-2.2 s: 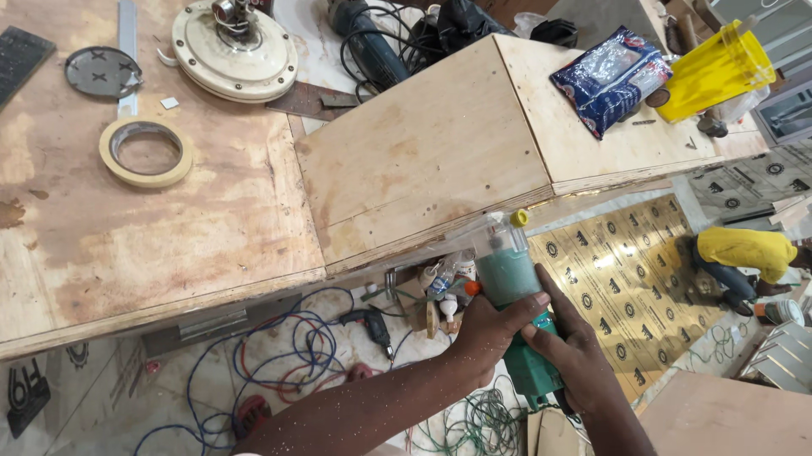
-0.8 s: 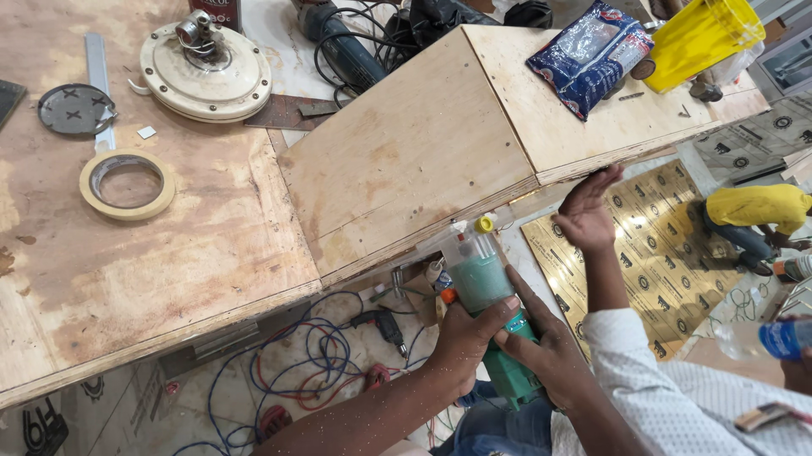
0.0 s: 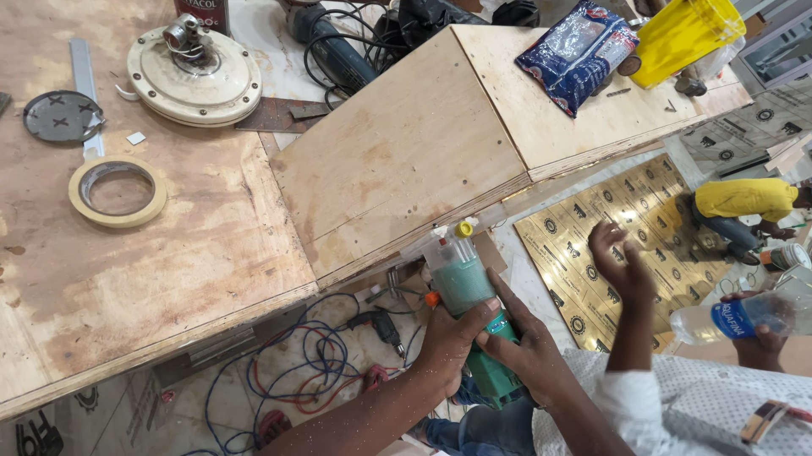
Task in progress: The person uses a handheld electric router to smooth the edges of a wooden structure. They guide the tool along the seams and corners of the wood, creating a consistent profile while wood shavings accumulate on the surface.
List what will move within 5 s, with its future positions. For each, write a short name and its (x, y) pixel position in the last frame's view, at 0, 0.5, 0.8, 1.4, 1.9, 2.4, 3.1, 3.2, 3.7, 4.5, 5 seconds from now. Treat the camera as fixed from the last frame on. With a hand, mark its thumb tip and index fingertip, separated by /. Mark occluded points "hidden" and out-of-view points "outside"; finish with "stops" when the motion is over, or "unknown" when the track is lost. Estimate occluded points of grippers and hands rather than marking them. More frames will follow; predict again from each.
green handheld trim router: (476, 314) (467, 319) (460, 319) (450, 324) (449, 323) (447, 323) (444, 322) (444, 323) (442, 325) (437, 325) (433, 327)
left hand: (489, 305)/(489, 296) (481, 310)/(486, 305) (473, 313)/(479, 308) (462, 318)/(467, 310) (461, 317)/(464, 308) (458, 316)/(464, 310) (456, 317)/(461, 311) (455, 317)/(460, 311) (453, 318)/(459, 312) (448, 319)/(453, 308) (444, 320)/(450, 307)
right hand: (483, 341)/(492, 275) (476, 344)/(484, 280) (468, 346)/(480, 282) (457, 349)/(468, 287) (455, 349)/(466, 289) (452, 349)/(464, 289) (447, 348)/(462, 288) (447, 348)/(461, 287) (444, 349)/(459, 289) (441, 349)/(455, 290) (437, 352)/(452, 291)

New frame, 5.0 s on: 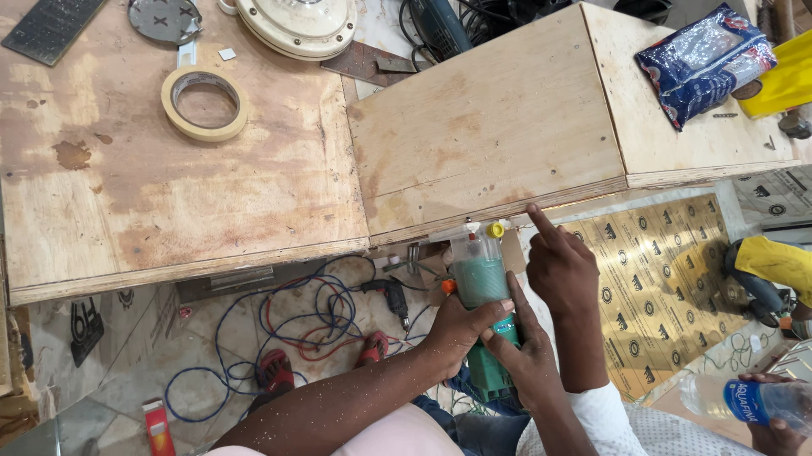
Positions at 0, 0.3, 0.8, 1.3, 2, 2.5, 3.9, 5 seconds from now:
green handheld trim router: (486, 310) (484, 311) (479, 311) (476, 310) (472, 310) (468, 310) (459, 310) (451, 312)
left hand: (502, 307)/(505, 295) (501, 308)/(504, 300) (497, 308)/(499, 297) (495, 306)/(497, 303) (490, 306)/(492, 300) (485, 308)/(490, 305) (476, 306)/(478, 301) (468, 310)/(469, 303)
right hand: (486, 335)/(511, 280) (484, 336)/(510, 280) (482, 336)/(507, 279) (479, 337)/(503, 278) (474, 335)/(499, 278) (472, 337)/(497, 279) (459, 335)/(484, 282) (451, 338)/(476, 285)

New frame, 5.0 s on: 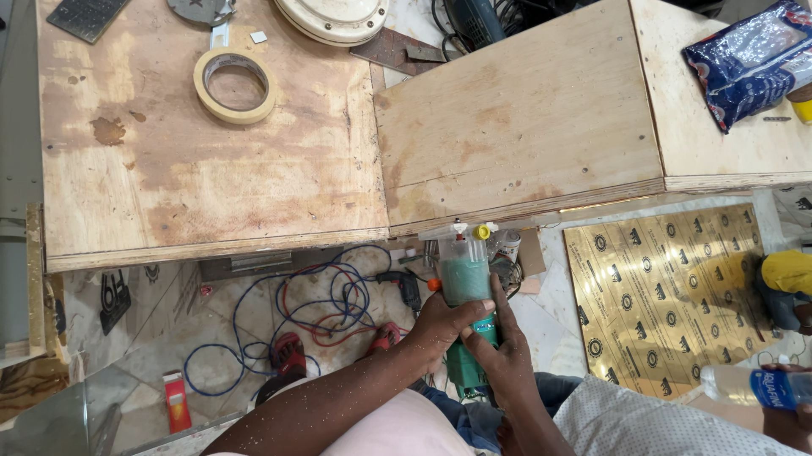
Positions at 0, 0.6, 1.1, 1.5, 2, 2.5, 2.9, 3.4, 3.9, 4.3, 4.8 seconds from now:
green handheld trim router: (468, 308) (463, 308) (459, 307) (457, 307) (454, 307) (450, 307) (446, 307) (443, 306) stops
left hand: (485, 307)/(486, 300) (480, 306)/(481, 298) (476, 306)/(478, 305) (472, 306)/(475, 305) (469, 306)/(471, 305) (465, 306)/(467, 301) (461, 307)/(465, 302) (458, 305)/(461, 301) (457, 306)/(460, 299) (454, 305)/(459, 294) (451, 305)/(456, 295)
right hand: (467, 334)/(495, 283) (462, 332)/(491, 280) (457, 330)/(487, 278) (454, 330)/(486, 278) (451, 330)/(481, 279) (447, 331)/(478, 278) (443, 330)/(473, 279) (441, 329)/(470, 277) (440, 328)/(469, 276) stops

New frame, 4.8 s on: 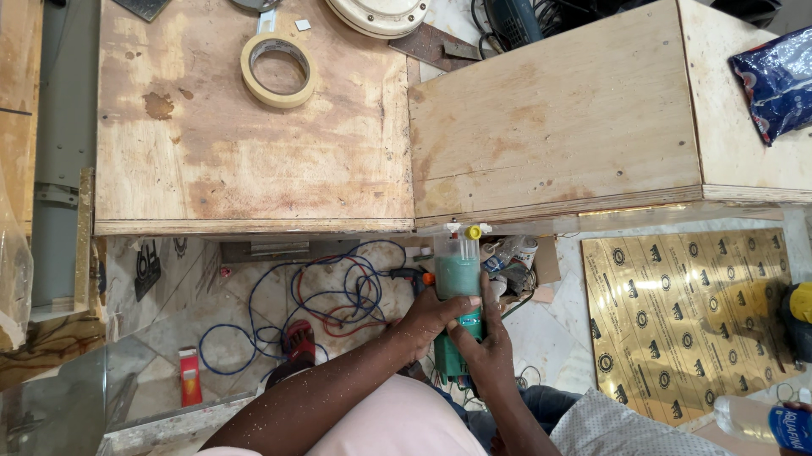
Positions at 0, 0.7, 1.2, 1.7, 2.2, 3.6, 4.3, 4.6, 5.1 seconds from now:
green handheld trim router: (458, 303) (452, 302) (448, 301) (445, 301) (443, 301) (436, 299) (431, 298) stops
left hand: (473, 303)/(477, 295) (467, 301)/(470, 294) (461, 303)/(465, 293) (458, 302)/(462, 291) (455, 301)/(460, 291) (446, 300)/(452, 287) (442, 300)/(447, 288) stops
right hand: (453, 326)/(487, 276) (447, 324)/(480, 276) (442, 323)/(475, 276) (439, 323)/(471, 275) (437, 324)/(470, 275) (429, 322)/(462, 274) (424, 321)/(458, 271) stops

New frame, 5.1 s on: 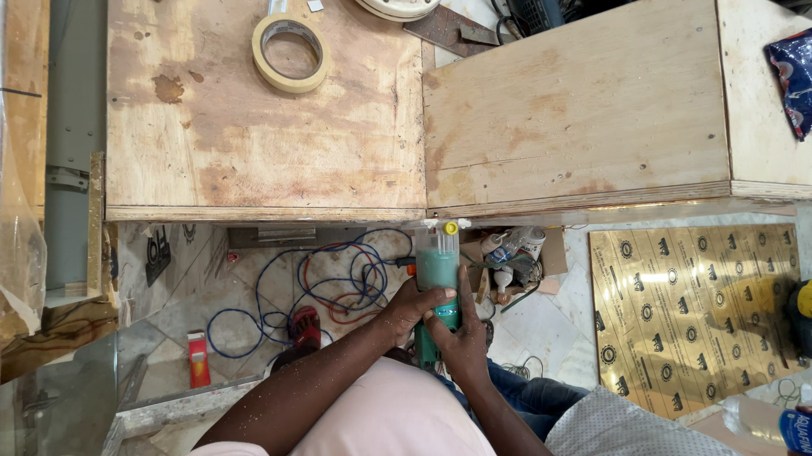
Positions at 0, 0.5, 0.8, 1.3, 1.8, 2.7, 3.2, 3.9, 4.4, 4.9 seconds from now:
green handheld trim router: (436, 293) (434, 292) (432, 293) (429, 292) (427, 291) (415, 297) (409, 300) (400, 296) (404, 295) (407, 291)
left hand: (447, 293)/(454, 281) (445, 294)/(451, 280) (443, 295)/(447, 280) (439, 294)/(445, 282) (442, 291)/(445, 281) (431, 292)/(429, 282) (426, 295)/(423, 288) (417, 290)/(417, 281) (418, 284)/(417, 277) (418, 281)/(422, 278)
right hand: (430, 316)/(466, 268) (428, 316)/(462, 268) (425, 316)/(461, 268) (422, 315)/(456, 268) (421, 317)/(455, 270) (403, 325)/(442, 270) (395, 328)/(440, 268) (388, 324)/(432, 262) (395, 317)/(426, 265) (407, 296)/(430, 252)

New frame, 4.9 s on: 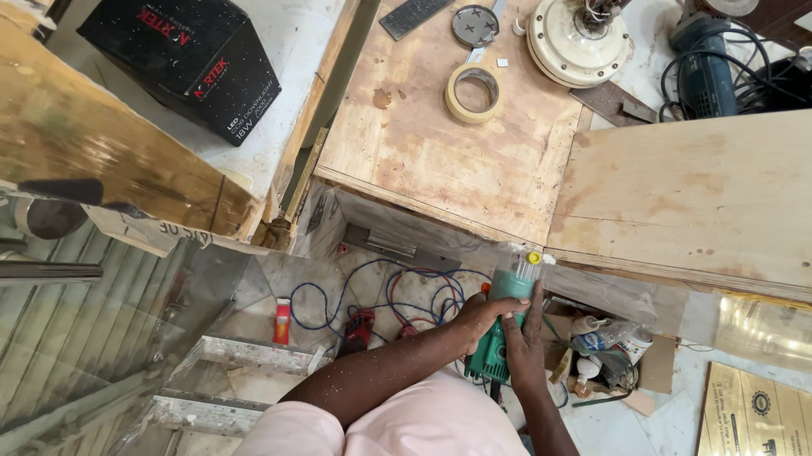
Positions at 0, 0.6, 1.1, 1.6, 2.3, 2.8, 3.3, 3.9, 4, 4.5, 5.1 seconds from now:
green handheld trim router: (506, 310) (503, 314) (493, 314) (487, 312) (481, 309) (482, 307) (476, 303) (471, 300) (470, 301) (465, 300) (456, 299)
left hand: (522, 304)/(521, 307) (511, 320)/(512, 307) (493, 354)/(494, 308) (483, 343)/(484, 307) (485, 337)/(479, 304) (488, 333)/(482, 300) (482, 327)/(474, 297) (478, 326)/(469, 295) (475, 325)/(467, 293) (473, 321)/(464, 292) (458, 321)/(455, 293)
right hand: (509, 313)/(541, 283) (508, 311)/(541, 282) (496, 310)/(534, 280) (490, 306)/(528, 276) (485, 302)/(523, 274) (484, 301)/(522, 271) (477, 294)/(517, 264) (472, 294)/(512, 264) (471, 293)/(513, 265) (464, 288)/(471, 279) (454, 287)/(461, 275)

